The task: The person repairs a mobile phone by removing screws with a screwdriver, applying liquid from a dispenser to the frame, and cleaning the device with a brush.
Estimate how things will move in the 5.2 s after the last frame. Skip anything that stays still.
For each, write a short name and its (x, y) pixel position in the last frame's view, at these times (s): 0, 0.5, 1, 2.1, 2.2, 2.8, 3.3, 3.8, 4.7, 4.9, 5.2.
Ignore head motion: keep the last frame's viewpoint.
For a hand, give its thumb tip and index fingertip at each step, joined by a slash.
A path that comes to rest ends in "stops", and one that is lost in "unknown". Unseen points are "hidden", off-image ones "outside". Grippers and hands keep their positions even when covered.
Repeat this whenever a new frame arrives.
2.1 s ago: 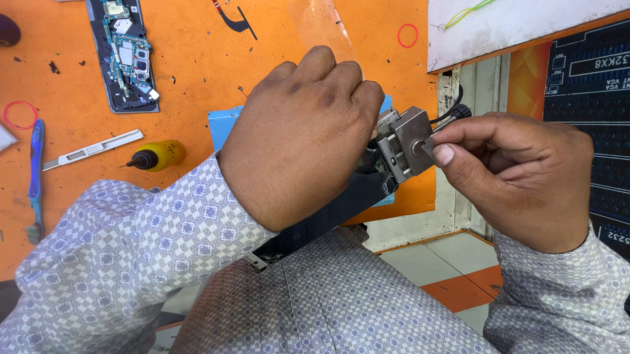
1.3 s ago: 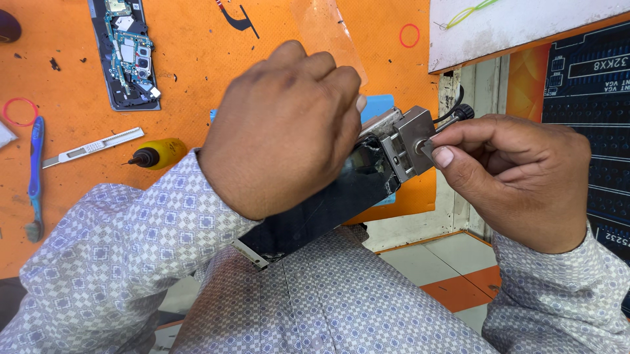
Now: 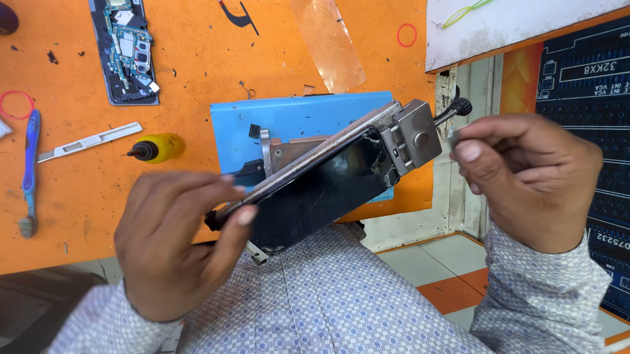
metal rotating clamp with cracked black phone: (330, 179) (325, 161) (316, 162) (324, 143) (329, 143) (307, 160) stops
yellow dispenser bottle with black nozzle: (157, 148) (157, 148) (157, 148) (157, 148) (157, 148) (157, 148) (157, 148) (155, 168) (211, 151) (208, 143) (202, 141)
small thin metal blade: (454, 140) (500, 137) (504, 141) hidden hidden (396, 122) (363, 115) (325, 115) stops
left hand: (245, 207)/(230, 192) (216, 207)/(206, 191) (192, 180)/(184, 168) (394, 237)/(410, 212) (376, 262)/(390, 236) (219, 212)/(195, 208) (199, 156)/(121, 129) (189, 182)/(124, 136) (225, 153)/(200, 115) (224, 148)/(219, 106) (226, 146)/(223, 105)
right hand: (460, 145)/(466, 131) (506, 146)/(502, 144) (512, 145)/(511, 147) (587, 176)/(583, 184) (566, 171)/(560, 177) (402, 121)/(405, 111) (368, 115)/(367, 99) (342, 115)/(331, 102) stops

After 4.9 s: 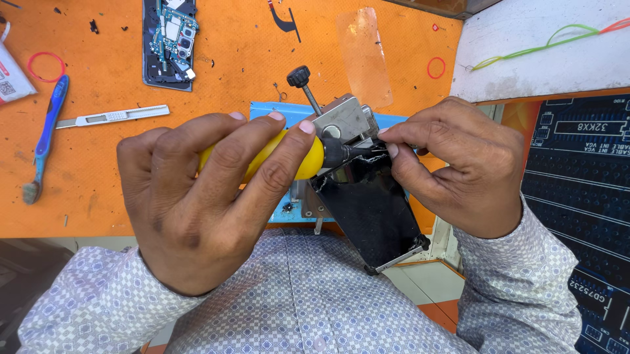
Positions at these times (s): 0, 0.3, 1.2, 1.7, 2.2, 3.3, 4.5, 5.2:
yellow dispenser bottle with black nozzle: (281, 156) (279, 155) (280, 157) (283, 156) (282, 157) (179, 140) (184, 145) (183, 145)
left hand: (290, 162)/(304, 125) (298, 163)/(310, 126) (294, 153)/(309, 132) (302, 146)/(314, 127) (301, 149)/(310, 129) (202, 145)/(161, 131) (205, 149)/(166, 136) (205, 149)/(166, 136)

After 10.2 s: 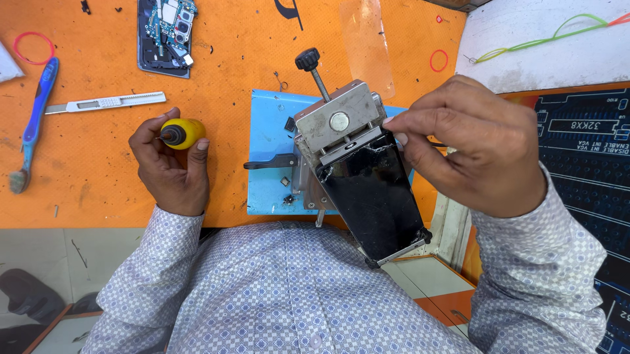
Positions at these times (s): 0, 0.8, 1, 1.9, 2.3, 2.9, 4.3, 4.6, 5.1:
yellow dispenser bottle with black nozzle: (181, 133) (182, 133) (182, 133) (182, 132) (182, 133) hidden (292, 136) (297, 132) (299, 135)

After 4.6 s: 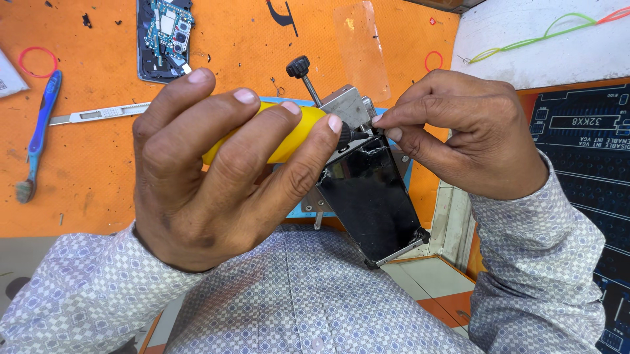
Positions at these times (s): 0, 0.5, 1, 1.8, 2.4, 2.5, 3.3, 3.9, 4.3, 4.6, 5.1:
yellow dispenser bottle with black nozzle: (281, 135) (281, 138) (172, 145) (175, 153) stops
small thin metal blade: (378, 131) (378, 131) (376, 130) (375, 129) hidden hidden hidden (412, 129) (416, 130) (417, 127) (401, 111)
left hand: (300, 142)/(335, 124) (301, 149)/(336, 130) (211, 152)/(159, 132) (327, 172)/(328, 178) (356, 146)/(358, 151) (358, 148)/(362, 153) (372, 134)/(373, 115) (385, 132)/(370, 125) (380, 127)/(367, 114) (380, 120)/(376, 97) (44, 202)/(23, 191)
right hand: (395, 135)/(382, 120) (395, 135)/(383, 119) (394, 133)/(381, 120) (391, 133)/(378, 118) (395, 139)/(387, 120) (395, 140)/(388, 123) (411, 126)/(410, 114) (419, 131)/(419, 121) (421, 133)/(421, 121) (424, 128)/(424, 118) (409, 111)/(408, 99)

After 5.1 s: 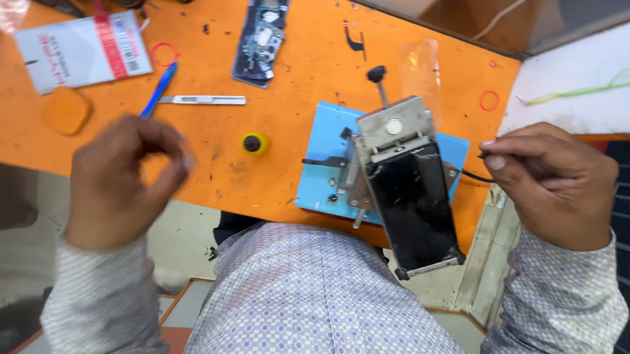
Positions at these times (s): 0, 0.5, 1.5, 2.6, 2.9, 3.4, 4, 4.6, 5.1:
yellow dispenser bottle with black nozzle: (255, 144) (255, 144) (265, 152) (351, 164) (351, 161) (351, 162) (358, 163) (343, 163) (250, 134)
small thin metal blade: (483, 155) (493, 140) (466, 173) (439, 172) stops
left hand: (182, 155)/(175, 143) (89, 94)/(63, 85) (285, 163)/(268, 130) (361, 160)/(386, 138) (362, 163)/(387, 138) (362, 159)/(386, 140) (376, 170)/(399, 146) (347, 170)/(356, 137) (272, 142)/(241, 120)
right hand: (492, 157)/(493, 146) (500, 144)/(502, 141) (473, 179)/(471, 165) (448, 179)/(453, 167) stops

